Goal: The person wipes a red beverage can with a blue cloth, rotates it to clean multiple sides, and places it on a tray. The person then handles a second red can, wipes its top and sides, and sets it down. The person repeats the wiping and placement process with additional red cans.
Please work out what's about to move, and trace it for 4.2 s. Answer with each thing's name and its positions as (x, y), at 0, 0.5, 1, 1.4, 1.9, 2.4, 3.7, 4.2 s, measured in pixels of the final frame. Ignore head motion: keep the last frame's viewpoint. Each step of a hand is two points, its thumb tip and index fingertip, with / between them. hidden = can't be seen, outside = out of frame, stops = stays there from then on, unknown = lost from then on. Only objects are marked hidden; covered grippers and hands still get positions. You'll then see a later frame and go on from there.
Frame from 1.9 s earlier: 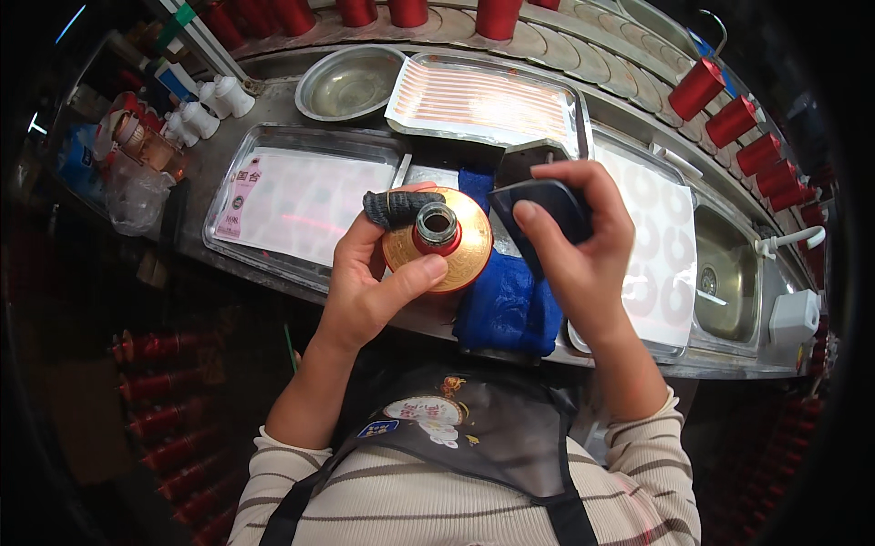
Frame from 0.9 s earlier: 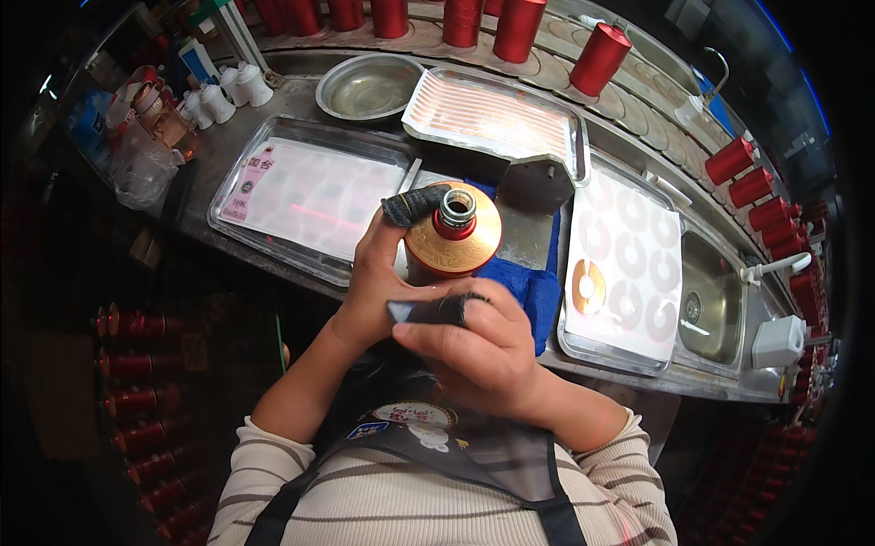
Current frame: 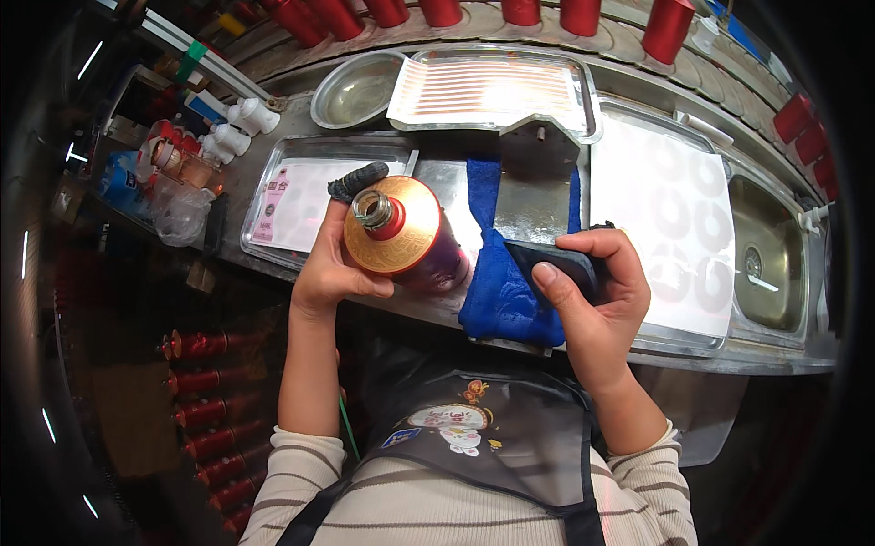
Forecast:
red bottle with gold shoulder: (410, 243) (409, 243) (410, 242) (427, 228) (445, 209) (444, 210) (457, 199) (452, 204)
dark blue scraper: (554, 268) (526, 249) (497, 243) (446, 263) (466, 229) (457, 232) (404, 289) (491, 234)
left hand: (392, 296)/(376, 173) (393, 297)/(372, 177) (402, 295)/(385, 175) (456, 254)/(400, 186) (472, 250)/(424, 150) (479, 250)/(389, 179) (491, 236)/(417, 180) (487, 248)/(420, 182)
right hand: (536, 272)/(557, 245) (508, 253)/(526, 224) (481, 248)/(489, 221) (449, 291)/(410, 266) (462, 247)/(446, 227) (454, 252)/(452, 232) (420, 303)/(373, 296) (477, 241)/(487, 215)

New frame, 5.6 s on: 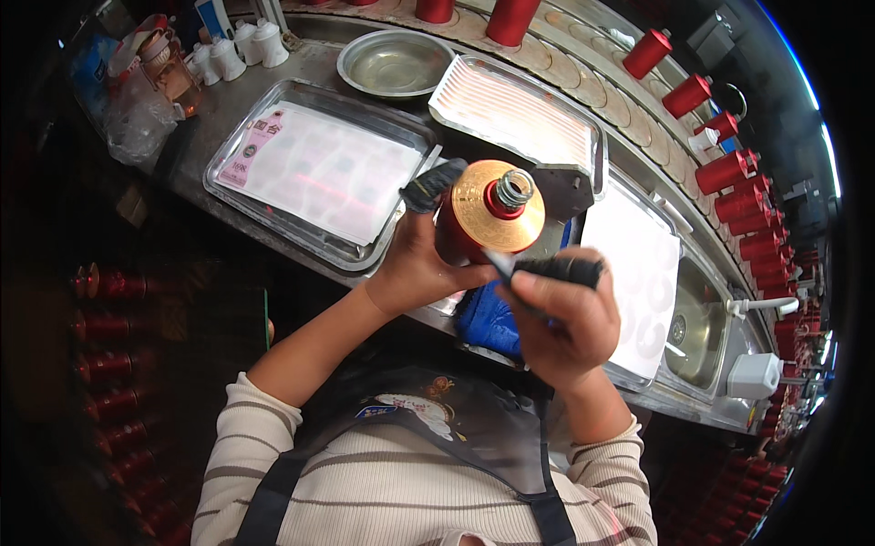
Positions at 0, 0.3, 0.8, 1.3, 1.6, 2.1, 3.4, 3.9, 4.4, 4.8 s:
red bottle with gold shoulder: (485, 221) (483, 211) (537, 289) (534, 284) (537, 274) (543, 278) (548, 274) (544, 271) (530, 273) (526, 265)
dark blue scraper: (522, 276) (540, 295) hidden hidden hidden (548, 352) hidden hidden (536, 348) (531, 341)
left hand: (497, 275)/(462, 178) (495, 270)/(460, 179) (572, 307)/(529, 225) (571, 289)/(517, 235) (565, 284)/(520, 233) (561, 309)/(524, 235) (560, 329)/(546, 223) (560, 320)/(560, 232) (540, 304)/(518, 214) (538, 285)/(518, 210)
right hand: (507, 292)/(513, 275) (527, 293)/(546, 259) (504, 368)/(569, 299) (509, 370)/(562, 296) (514, 359)/(567, 285) (516, 360)/(562, 284) (519, 361)/(532, 307) (517, 359)/(524, 308) (508, 362)/(550, 282) (505, 353)/(551, 277)

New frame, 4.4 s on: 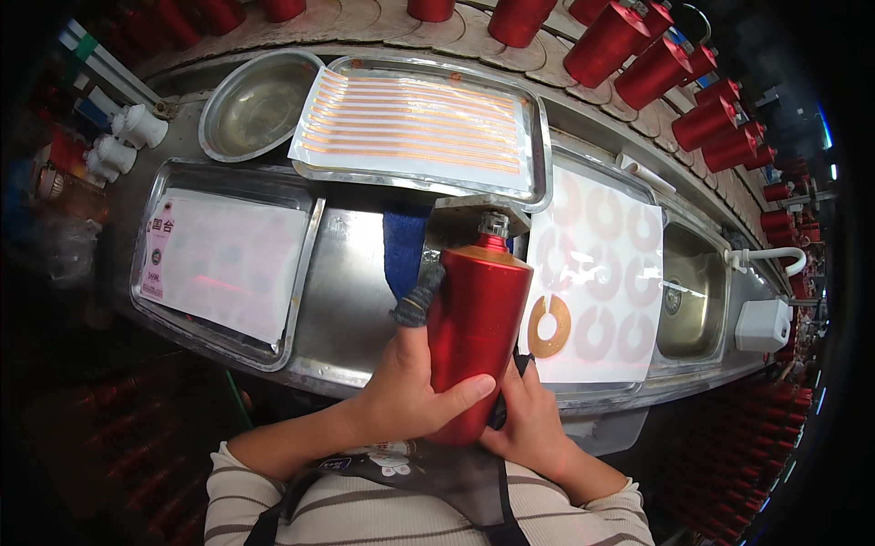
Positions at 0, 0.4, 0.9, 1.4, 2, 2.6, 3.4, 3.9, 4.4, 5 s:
red bottle with gold shoulder: (476, 334) (468, 330) (472, 319) (475, 330) (466, 330) (470, 334) (490, 326) stops
dark blue scraper: (499, 409) (491, 403) (500, 397) (523, 402) (505, 378) (521, 389) (516, 413) (524, 413) hidden hidden
left hand: (487, 384)/(442, 275) (479, 369)/(441, 270) (478, 355)/(442, 282) (479, 386)/(440, 306) (440, 374)/(426, 296) (463, 389)/(435, 300) (476, 386)/(456, 337) (409, 338)/(385, 277) (174, 212)/(165, 192) (157, 183)/(151, 175)
right hand: (473, 421)/(504, 333) (468, 415)/(504, 328) (474, 403)/(504, 328) (495, 376)/(491, 305) (472, 379)/(509, 313) (485, 374)/(474, 321) (517, 362)/(522, 324) (518, 361)/(515, 321) (522, 367)/(519, 328) (510, 366)/(517, 325)

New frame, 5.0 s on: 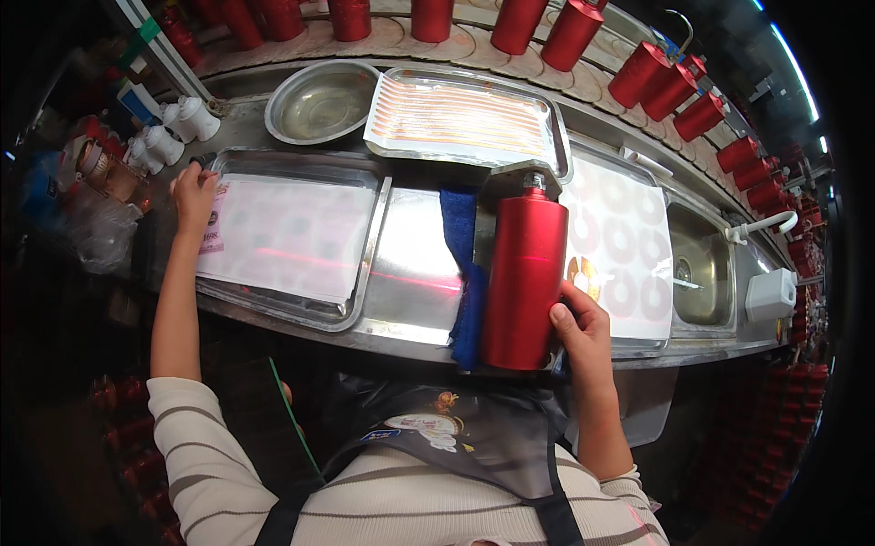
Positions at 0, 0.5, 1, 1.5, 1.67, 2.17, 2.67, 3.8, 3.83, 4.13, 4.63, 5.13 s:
dark blue scraper: hidden hidden hidden (557, 349) (568, 352) (566, 333) (569, 320) (565, 316) (564, 318) (563, 340) (570, 338) (573, 339)
pink decal label with gold lettering: (213, 218) (277, 100) (329, 105) (542, 322) (569, 344) (537, 286) stops
left hand: (208, 176)/(203, 168) (270, 63)/(260, 59) (311, 93)/(301, 90) (449, 267)/(451, 210) (551, 273)/(563, 214) (532, 209)/(534, 188) (527, 346)/(533, 268) (519, 338)/(519, 256) (519, 337)/(519, 256) (515, 326)/(517, 254) (513, 338)/(510, 261) (515, 346)/(520, 273)
right hand: (549, 305)/(549, 279) (554, 310)/(549, 284) (545, 318)/(544, 283) (543, 300)/(541, 272) (561, 293)/(558, 267) (525, 337)/(542, 272) (530, 326)/(549, 251) (528, 306)/(545, 230) (529, 305)/(546, 230) (542, 297)/(552, 232) (534, 333)/(551, 247) (531, 343)/(549, 253)

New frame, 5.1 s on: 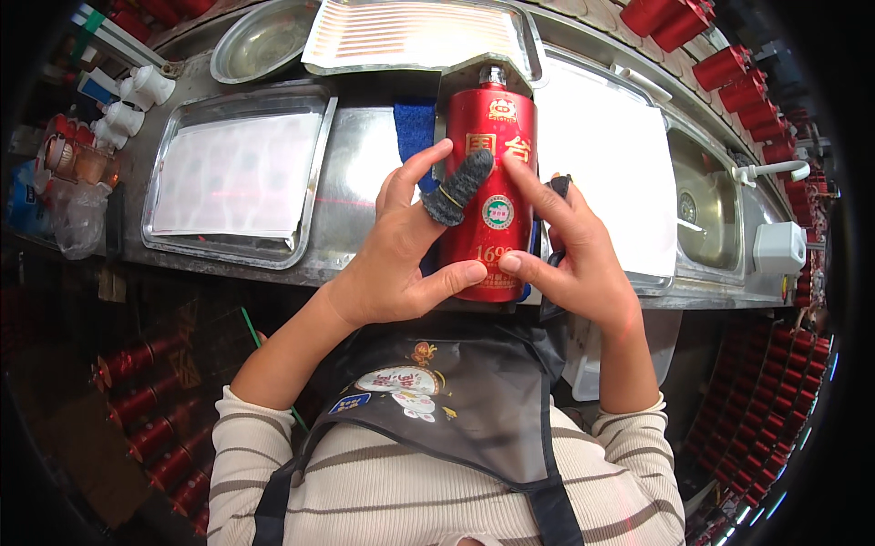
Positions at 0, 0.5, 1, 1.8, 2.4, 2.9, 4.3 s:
dark blue scraper: (554, 266) (553, 264) (550, 260) (560, 266) (510, 176) (525, 134) (554, 147)
left hand: (480, 274)/(480, 184) (482, 279)/(475, 161) (483, 280)/(475, 161) (478, 283)/(460, 152) (479, 302)/(440, 159) (478, 302)/(437, 159) (474, 277)/(431, 186)
right hand: (502, 270)/(519, 161) (502, 264)/(520, 154) (499, 264)/(515, 156) (541, 210)/(548, 146) (497, 177)/(498, 149) (524, 115)/(531, 87) (538, 138)/(552, 135)

